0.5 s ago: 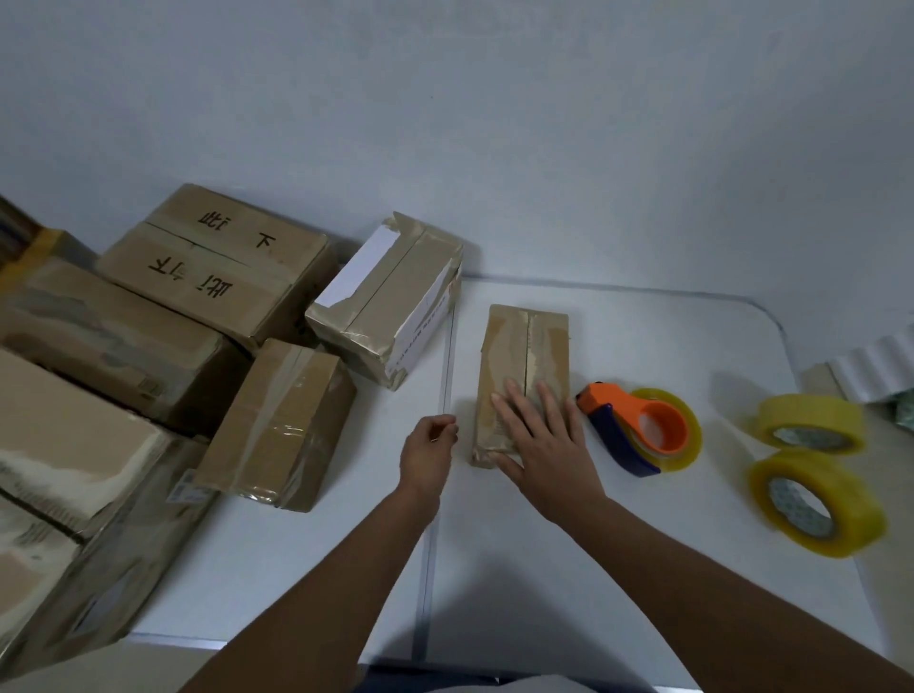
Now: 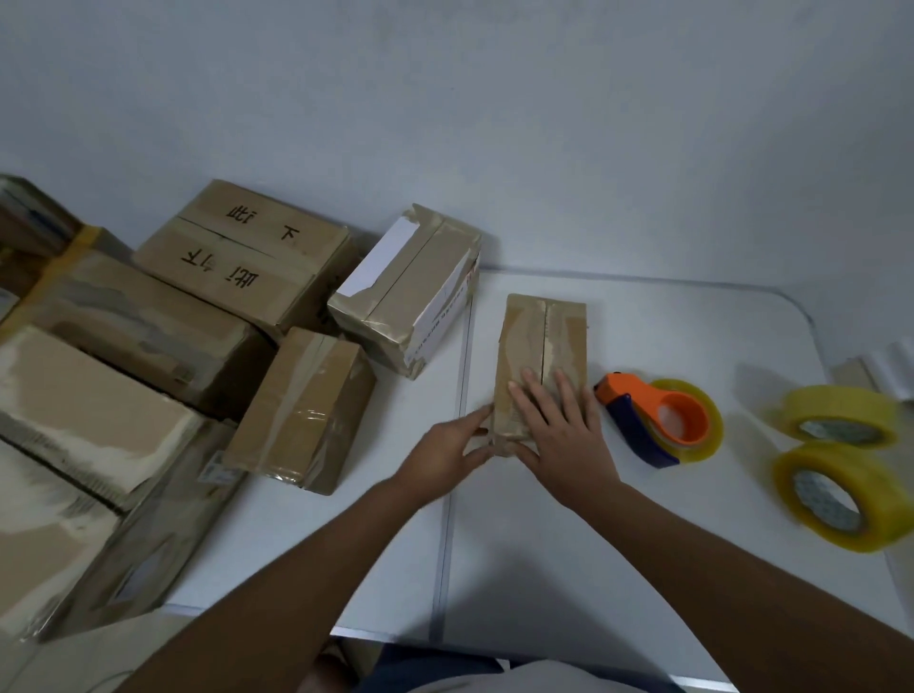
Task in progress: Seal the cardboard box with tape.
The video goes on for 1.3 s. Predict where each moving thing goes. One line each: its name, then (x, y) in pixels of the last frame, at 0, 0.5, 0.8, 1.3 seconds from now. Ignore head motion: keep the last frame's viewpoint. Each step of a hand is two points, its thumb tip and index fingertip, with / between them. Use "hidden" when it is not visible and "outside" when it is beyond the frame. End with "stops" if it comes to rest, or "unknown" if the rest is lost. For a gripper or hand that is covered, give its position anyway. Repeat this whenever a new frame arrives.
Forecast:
small narrow cardboard box: (541, 372) (541, 372) (518, 389) (490, 368)
left hand: (498, 449)/(500, 403) (483, 442)/(466, 369) (526, 428)/(504, 381) (434, 418)/(476, 363)
right hand: (509, 442)/(520, 389) (516, 433)/(524, 372) (540, 429)/(560, 403) (575, 401)/(590, 386)

